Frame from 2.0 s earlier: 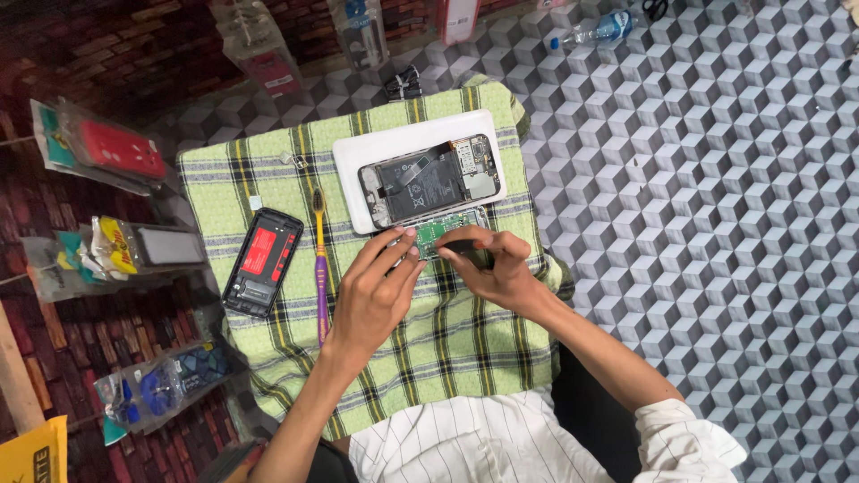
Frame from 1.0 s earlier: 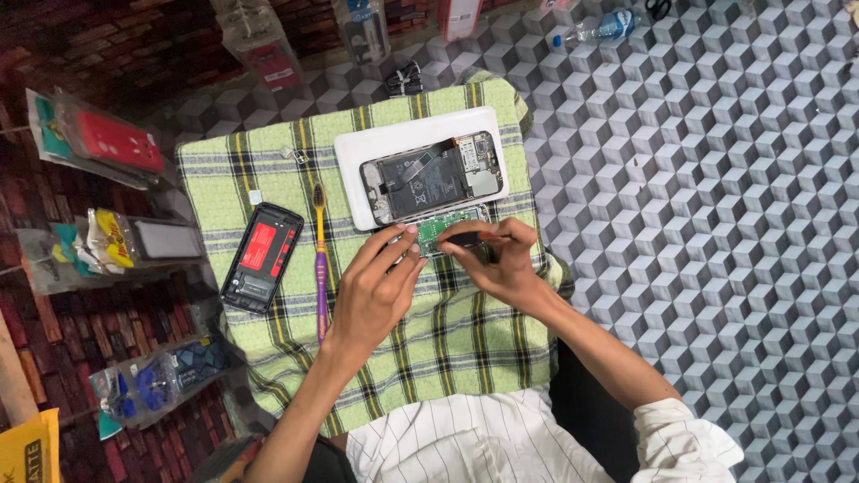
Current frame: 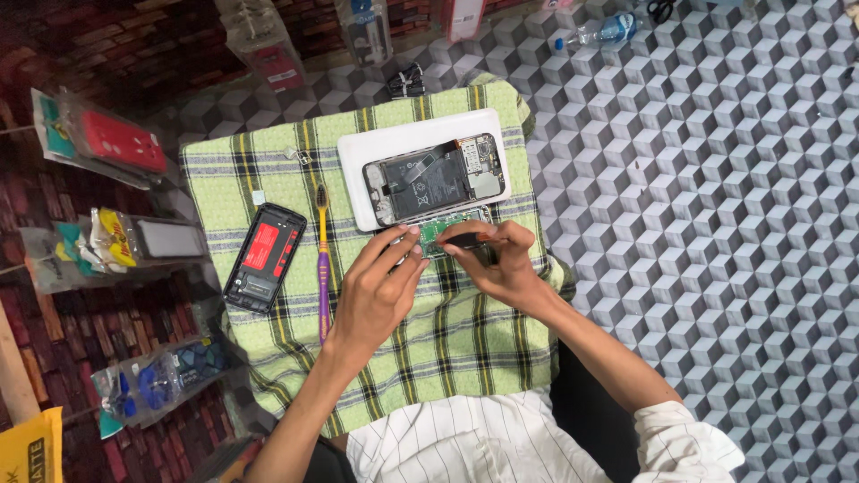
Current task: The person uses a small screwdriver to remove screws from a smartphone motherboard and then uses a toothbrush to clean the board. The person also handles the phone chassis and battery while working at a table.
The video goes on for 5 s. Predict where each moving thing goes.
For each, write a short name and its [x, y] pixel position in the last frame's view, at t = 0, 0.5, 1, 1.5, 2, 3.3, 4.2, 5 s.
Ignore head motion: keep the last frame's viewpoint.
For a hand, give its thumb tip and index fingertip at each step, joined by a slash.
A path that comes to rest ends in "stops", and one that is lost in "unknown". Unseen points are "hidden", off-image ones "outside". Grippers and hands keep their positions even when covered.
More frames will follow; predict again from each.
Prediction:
black and orange screwdriver: [478, 237] [480, 240] [468, 254] [478, 245] [471, 253] [481, 245] stops
right hand: [450, 247]/[488, 237] [454, 247]/[490, 239] [448, 253]/[482, 256] [456, 249]/[489, 246] [449, 256]/[483, 245] [454, 252]/[493, 248] stops

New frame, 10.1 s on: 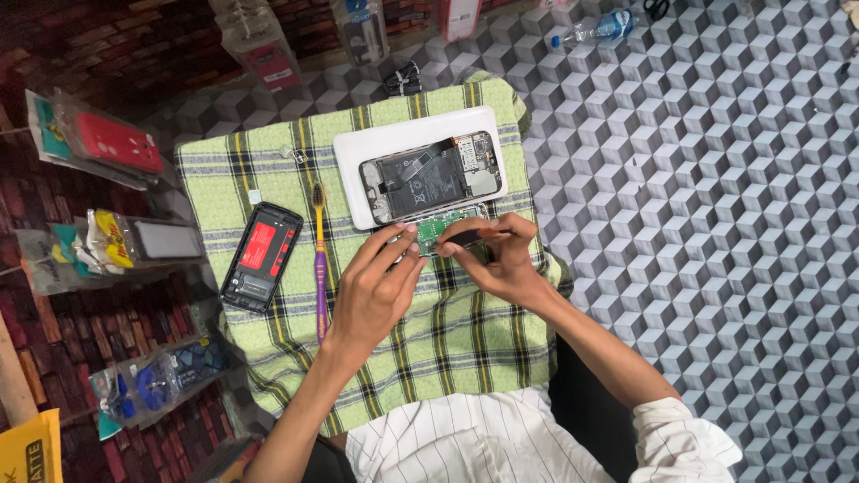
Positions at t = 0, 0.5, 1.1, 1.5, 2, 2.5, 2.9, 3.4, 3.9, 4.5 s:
black and orange screwdriver: [481, 233] [480, 234] [480, 235] [480, 233] [480, 233] [480, 233] [482, 233] [485, 227] [492, 219] [496, 215]
right hand: [451, 244]/[489, 231] [452, 244]/[489, 231] [451, 245]/[489, 234] [452, 243]/[491, 232] [452, 243]/[489, 232] [453, 242]/[489, 230] [453, 242]/[493, 233] [455, 234]/[496, 224] [464, 230]/[505, 200] [468, 227]/[510, 190]

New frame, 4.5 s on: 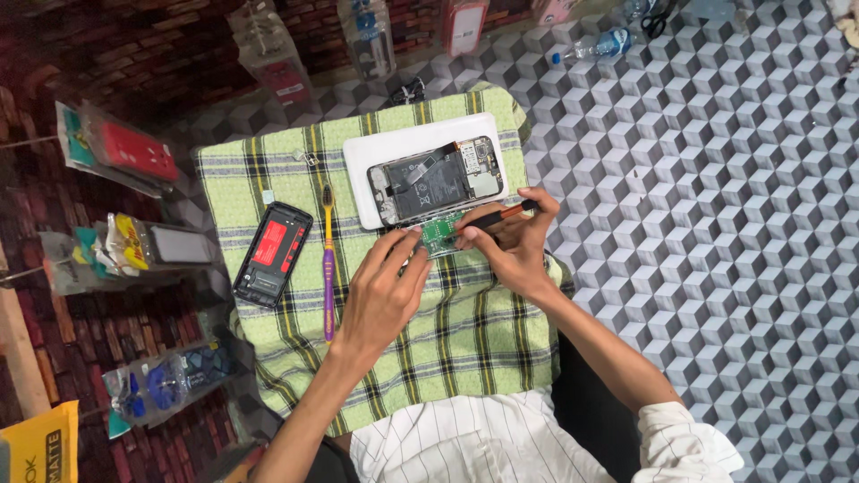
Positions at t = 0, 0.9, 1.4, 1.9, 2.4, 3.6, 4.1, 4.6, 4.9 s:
black and orange screwdriver: [498, 216] [502, 229] [426, 288] [342, 240] [337, 234] stops
yellow and purple toothbrush: [329, 262] [332, 255] [291, 276] [345, 274] [386, 249] [503, 248] [504, 241] [507, 236] [496, 240]
left hand: [425, 268]/[421, 250] [326, 256]/[326, 207] [296, 270]/[266, 227] [340, 261]/[349, 247] [382, 249]/[385, 233] [421, 259]/[410, 226] stops
right hand: [471, 229]/[512, 193] [473, 237]/[516, 212] [406, 297]/[406, 272] [356, 281]/[350, 256] [392, 267]/[383, 232] [507, 254]/[489, 241] [508, 249]/[490, 236] [511, 240]/[498, 236] [504, 243]/[487, 237]

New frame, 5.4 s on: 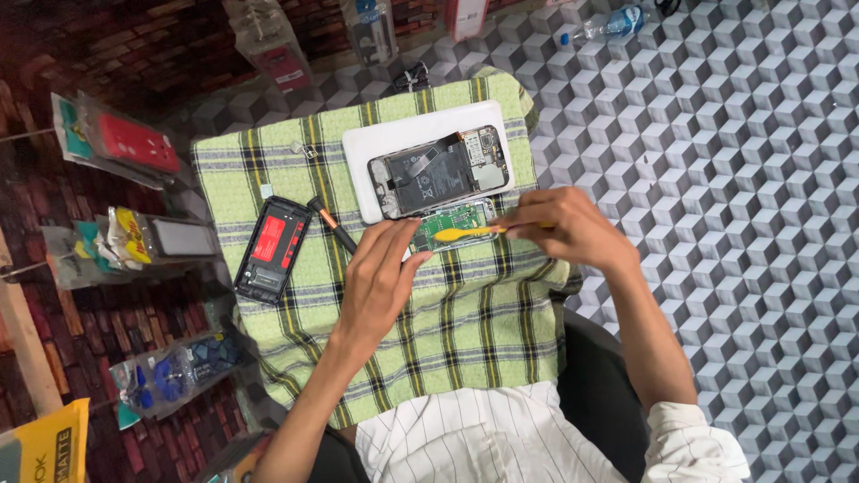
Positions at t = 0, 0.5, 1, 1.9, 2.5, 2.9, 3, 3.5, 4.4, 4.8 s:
yellow and purple toothbrush: [506, 228] [511, 225] [520, 225] [508, 221] [497, 219] [525, 212] [526, 211] [525, 215] [537, 248] [533, 262]
left hand: [424, 254]/[414, 220] [425, 253]/[415, 221] [425, 254]/[415, 220] [427, 256]/[403, 200] [428, 256]/[402, 199] [427, 256]/[408, 204] [427, 256]/[410, 208] [426, 254]/[413, 218] [428, 258]/[419, 232] [427, 259]/[420, 231]
right hand: [513, 234]/[494, 225] [515, 232]/[499, 225] [535, 230]/[518, 224] [515, 226]/[503, 219] [505, 229]/[489, 214] [536, 219]/[521, 205] [537, 220]/[521, 206] [534, 223]/[520, 210] [538, 256]/[541, 249] [533, 268]/[537, 264]

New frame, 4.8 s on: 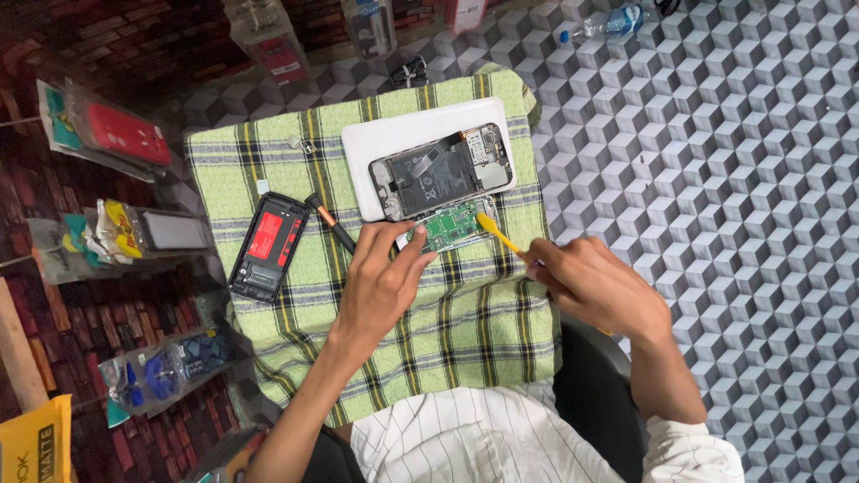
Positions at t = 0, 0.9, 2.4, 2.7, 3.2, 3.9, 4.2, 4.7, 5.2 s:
yellow and purple toothbrush: [536, 263] [515, 241] [536, 255] [525, 258] [526, 262] [525, 224] [512, 205] [467, 184] [474, 194]
opened smartphone with black battery: [440, 172] [440, 172] [440, 172] [440, 172] [440, 172] [440, 172] [442, 172] [412, 150] [418, 165]
left hand: [429, 258]/[422, 230] [426, 254]/[417, 208] [443, 270]/[429, 243] [441, 268]/[428, 240] [441, 268]/[429, 240] [441, 265]/[427, 238] [439, 261]/[429, 235] [439, 261]/[429, 235] [440, 260]/[432, 226]
right hand: [535, 268]/[539, 265] [516, 245]/[509, 235] [536, 278]/[518, 234] [529, 281]/[513, 236] [531, 282]/[513, 237] [526, 236]/[511, 207] [484, 197]/[475, 172] [446, 173]/[445, 147] [455, 189]/[447, 152]

